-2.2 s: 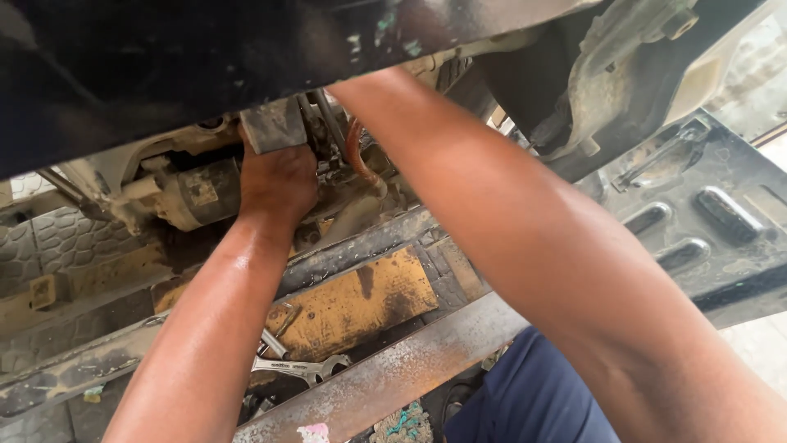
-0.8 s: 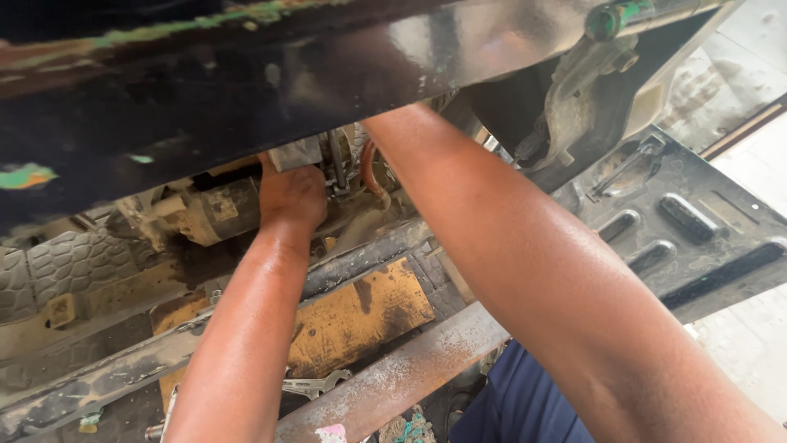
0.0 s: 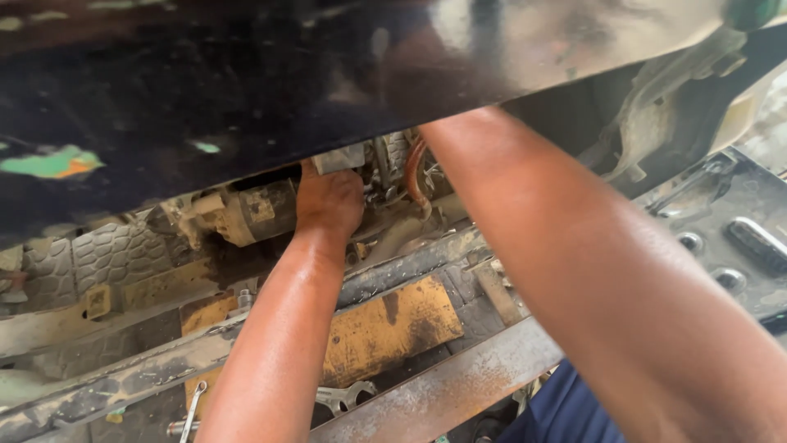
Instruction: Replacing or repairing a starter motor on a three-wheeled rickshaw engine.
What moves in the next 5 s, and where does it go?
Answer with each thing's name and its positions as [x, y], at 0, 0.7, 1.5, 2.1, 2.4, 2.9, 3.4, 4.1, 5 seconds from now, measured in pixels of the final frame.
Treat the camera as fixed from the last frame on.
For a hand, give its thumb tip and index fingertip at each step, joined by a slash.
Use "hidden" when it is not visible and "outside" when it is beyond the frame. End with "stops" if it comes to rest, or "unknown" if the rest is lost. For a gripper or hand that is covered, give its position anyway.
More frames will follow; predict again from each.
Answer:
long steel sliding T-handle socket wrench: [380, 156] [363, 166] [381, 134] [410, 193] [536, 326] outside outside outside outside
left hand: [345, 188]/[347, 182] [344, 183]/[348, 184] [361, 203]/[356, 199] [393, 195]/[383, 172] [369, 289]/[375, 264] outside outside [225, 353]/[247, 306] [243, 335]/[259, 302]
right hand: [453, 150]/[454, 142] [428, 139]/[427, 133] [383, 101]/[382, 95] [400, 193]/[392, 196] outside/[777, 348] [523, 365]/[519, 360] [503, 416]/[507, 385] [364, 216]/[364, 212] [346, 239]/[349, 222]

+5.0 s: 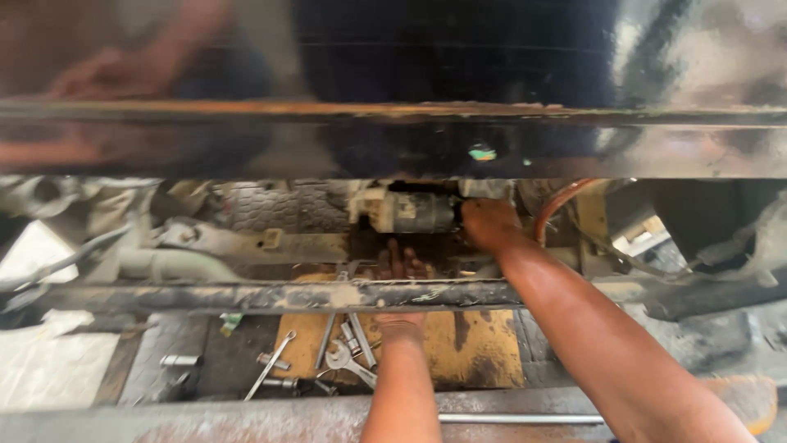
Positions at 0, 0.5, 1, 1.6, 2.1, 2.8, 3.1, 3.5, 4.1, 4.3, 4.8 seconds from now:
left hand: [361, 271]/[381, 251] [353, 256]/[381, 229] [341, 261]/[386, 229] [343, 264]/[385, 246] [343, 257]/[388, 246] [344, 251]/[390, 246] [346, 263]/[391, 255] [344, 260]/[390, 256] [344, 258]/[391, 238] [345, 257]/[390, 240] [342, 262]/[388, 231]
right hand: [463, 228]/[469, 217] [467, 233]/[471, 223] [472, 229]/[475, 222] [470, 222]/[470, 213] [474, 232]/[475, 214] [477, 224]/[482, 210] [477, 211]/[471, 206] [470, 199]/[468, 185] [484, 236]/[480, 226] [479, 239]/[476, 228] [475, 238]/[475, 228]

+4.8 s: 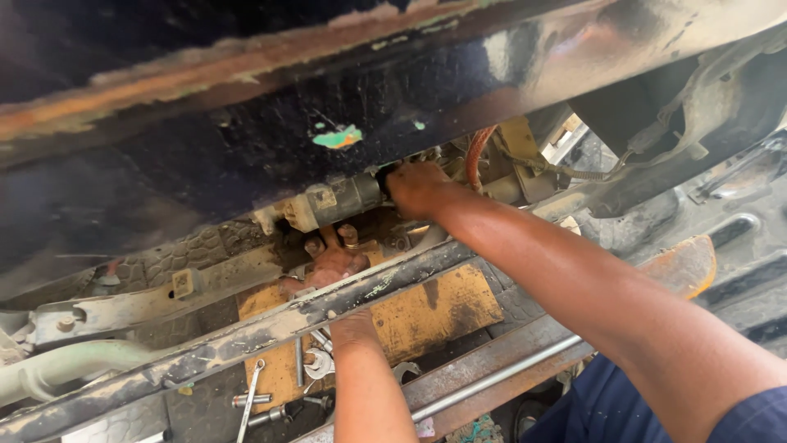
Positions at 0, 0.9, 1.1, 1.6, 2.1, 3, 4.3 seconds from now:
right hand: [404, 202]/[401, 191] [390, 204]/[388, 175] [389, 205]/[387, 180] [400, 197]/[396, 185] [397, 199]/[393, 180] [403, 200]/[392, 173] [412, 180]/[406, 189]

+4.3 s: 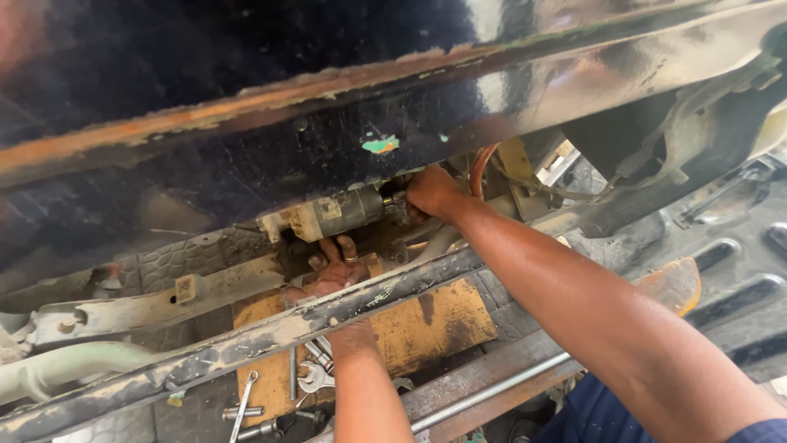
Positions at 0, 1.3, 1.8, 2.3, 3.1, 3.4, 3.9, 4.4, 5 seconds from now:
long steel sliding T-handle socket wrench: [487, 394] [480, 388] [535, 403] [632, 274] [465, 183] [438, 169] [443, 210] [450, 257] [475, 228]
left hand: [274, 293]/[308, 244] [409, 208]/[414, 194] [419, 209]/[411, 196] [408, 167]/[405, 155] [413, 172]/[408, 161] [417, 170]/[410, 161] [419, 167]/[414, 153] [415, 171]/[405, 150] [409, 158]/[405, 145]
right hand: [411, 194]/[405, 203] [559, 351]/[541, 336] [623, 410]/[604, 404] [761, 261]/[700, 243] [452, 113]/[450, 124] [417, 106]/[414, 102] [452, 146]/[446, 140] [472, 333]/[471, 323] [506, 263]/[503, 254]

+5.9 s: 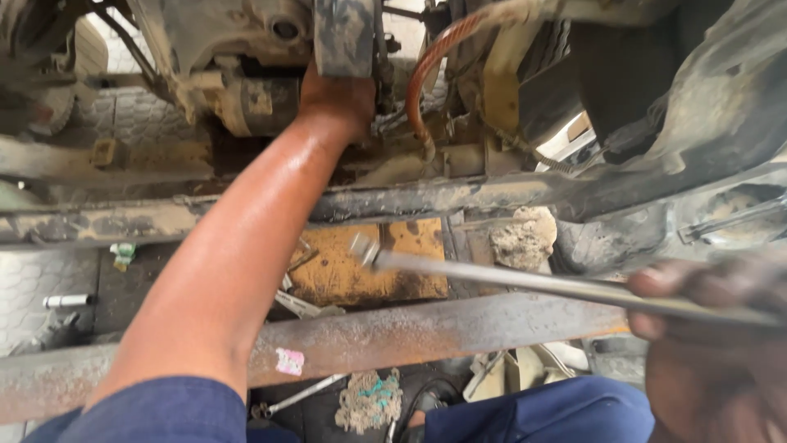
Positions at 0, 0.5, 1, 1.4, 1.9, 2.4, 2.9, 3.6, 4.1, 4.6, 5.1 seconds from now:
long steel sliding T-handle socket wrench: [541, 283] [421, 326] [417, 337] [401, 349] [392, 346] stops
left hand: [362, 108]/[362, 80] [364, 75]/[368, 45] [367, 75]/[370, 50] [360, 87]/[361, 85] [355, 95]/[353, 91] [352, 98]/[350, 91] [354, 112]/[349, 105] [116, 96]/[92, 113] [108, 112]/[94, 138] [113, 137]/[97, 149] [105, 136]/[96, 144]
right hand: [782, 339]/[751, 299] [518, 270]/[514, 266] [498, 300]/[529, 293] [480, 306]/[511, 270] [429, 304]/[452, 258] [398, 311]/[421, 262] [393, 316]/[416, 265] [365, 153]/[360, 165] [378, 72]/[382, 96] [377, 90]/[381, 96] [357, 75]/[367, 88]

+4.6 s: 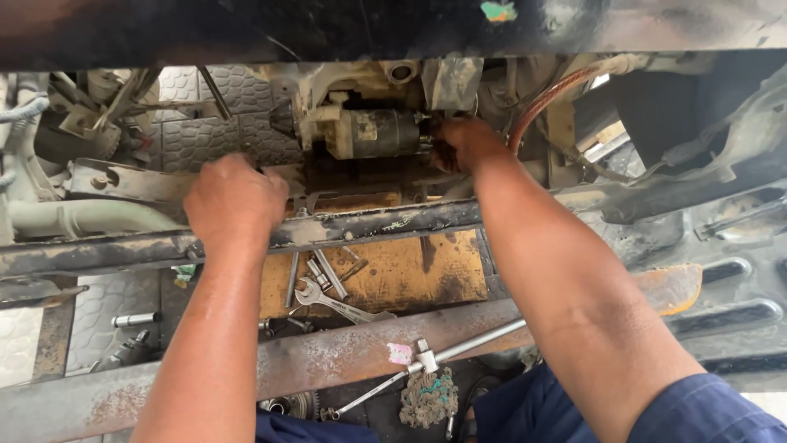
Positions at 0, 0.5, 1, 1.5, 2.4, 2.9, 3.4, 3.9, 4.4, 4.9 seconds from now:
right hand: [432, 127]/[433, 132] [423, 117]/[428, 126] [429, 120]/[428, 122] [433, 121]/[440, 134] [429, 126]/[423, 135] [426, 155]/[432, 138] [422, 150]/[431, 131] [428, 150]/[432, 133] [431, 137]/[430, 136] [435, 148]/[434, 139]

